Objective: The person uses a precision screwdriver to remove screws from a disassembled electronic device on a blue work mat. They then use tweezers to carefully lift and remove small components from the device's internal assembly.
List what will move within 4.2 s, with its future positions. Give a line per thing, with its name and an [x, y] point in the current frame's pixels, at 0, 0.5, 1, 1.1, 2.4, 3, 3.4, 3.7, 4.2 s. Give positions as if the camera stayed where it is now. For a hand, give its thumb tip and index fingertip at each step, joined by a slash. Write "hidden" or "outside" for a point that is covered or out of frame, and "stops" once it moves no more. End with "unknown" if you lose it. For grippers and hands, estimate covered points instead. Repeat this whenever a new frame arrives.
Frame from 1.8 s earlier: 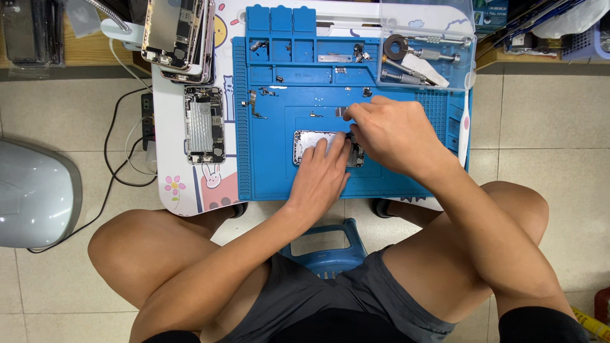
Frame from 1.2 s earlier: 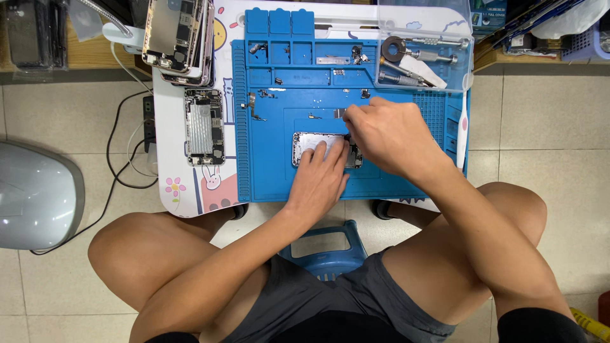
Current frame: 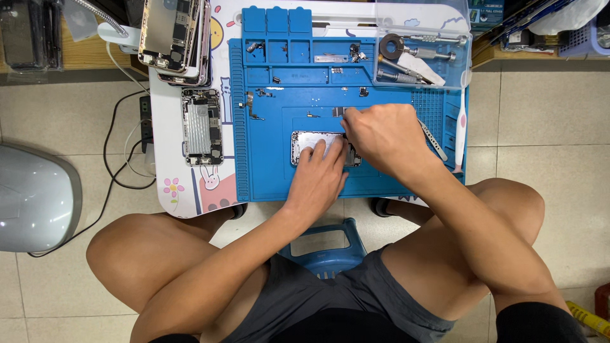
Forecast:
blue precision screwdriver: [346, 133] [346, 133] hidden hidden [360, 125] [462, 141] [478, 137] [460, 142] [398, 178]
left hand: [346, 174]/[344, 145] [346, 173]/[345, 144] [346, 173]/[345, 144] [346, 173]/[344, 147] [347, 174]/[345, 143] [346, 136]/[344, 135] [345, 131]/[344, 130] [344, 131]/[344, 131] [345, 158]/[347, 150]
right hand: [354, 120]/[360, 124] [356, 120]/[362, 125] [349, 119]/[354, 122] [346, 125]/[349, 120] [363, 125]/[363, 124] [467, 127]/[450, 133] [479, 124]/[453, 137] [452, 135]/[438, 143] [395, 181]/[389, 171]

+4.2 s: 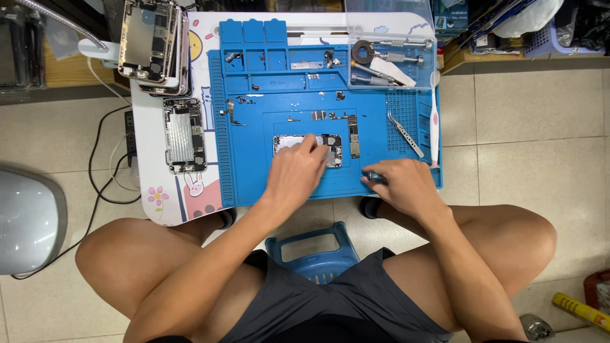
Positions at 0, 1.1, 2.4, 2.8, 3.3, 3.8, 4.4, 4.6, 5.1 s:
blue precision screwdriver: [375, 176] [374, 173] [368, 160] [351, 148] [360, 117] [391, 110] [399, 74] [387, 94] [377, 102]
left hand: [323, 159]/[324, 152] [335, 164]/[337, 141] [343, 165]/[343, 154] [338, 143]/[340, 138] [325, 129]/[327, 124] [324, 122]/[327, 118] [326, 124]/[322, 115] [322, 121]/[320, 112] [319, 113]/[320, 107]
right hand: [371, 179]/[366, 170] [372, 177]/[369, 170] [366, 165]/[369, 156] [341, 147]/[345, 142] [330, 127]/[341, 118] [390, 86]/[364, 84] [362, 73]/[365, 68] [352, 90]/[352, 93] [346, 99]/[345, 104]

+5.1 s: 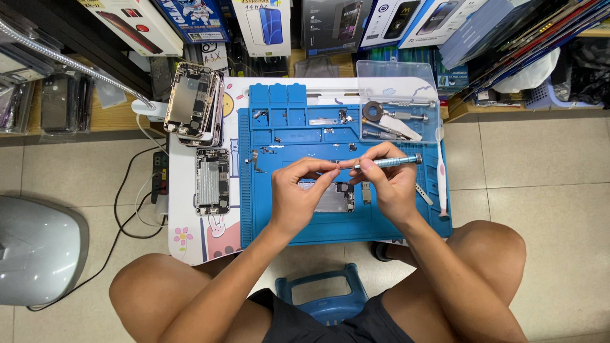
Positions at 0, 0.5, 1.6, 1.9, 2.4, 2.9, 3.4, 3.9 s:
blue precision screwdriver: [388, 162] [388, 163] [389, 163] [406, 167] [382, 182] [377, 182] stops
left hand: [337, 170]/[338, 166] [339, 174]/[340, 169] [339, 175]/[335, 160] [346, 216]/[347, 190] stops
right hand: [361, 160]/[360, 162] [359, 162]/[359, 163] [360, 161]/[360, 163] [381, 159]/[380, 165] [364, 179]/[365, 183] [360, 180]/[362, 184] stops

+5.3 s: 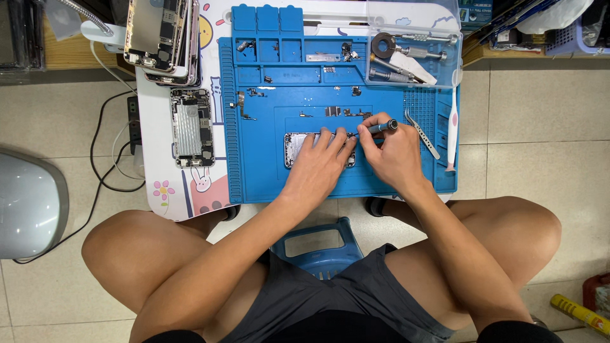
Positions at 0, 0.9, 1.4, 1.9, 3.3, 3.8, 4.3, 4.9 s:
blue precision screwdriver: [377, 128] [375, 129] [372, 125] [373, 118] [358, 131] [357, 132] stops
right hand: [360, 124]/[363, 129] [359, 129]/[361, 132] [357, 127]/[359, 127] [360, 126]/[376, 98] [361, 124]/[364, 124] [365, 121]/[368, 121] [361, 122]/[365, 124] [360, 126]/[361, 124]

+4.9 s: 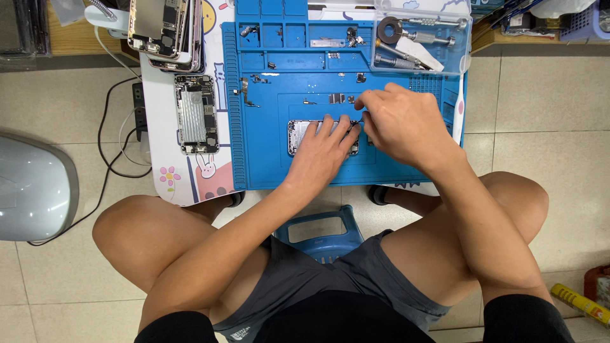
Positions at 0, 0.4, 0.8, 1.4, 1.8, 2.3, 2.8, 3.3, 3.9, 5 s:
blue precision screwdriver: [360, 119] [364, 116] [365, 115] [364, 116] [366, 115] [364, 118] [361, 119] [363, 119] [364, 118] [373, 111]

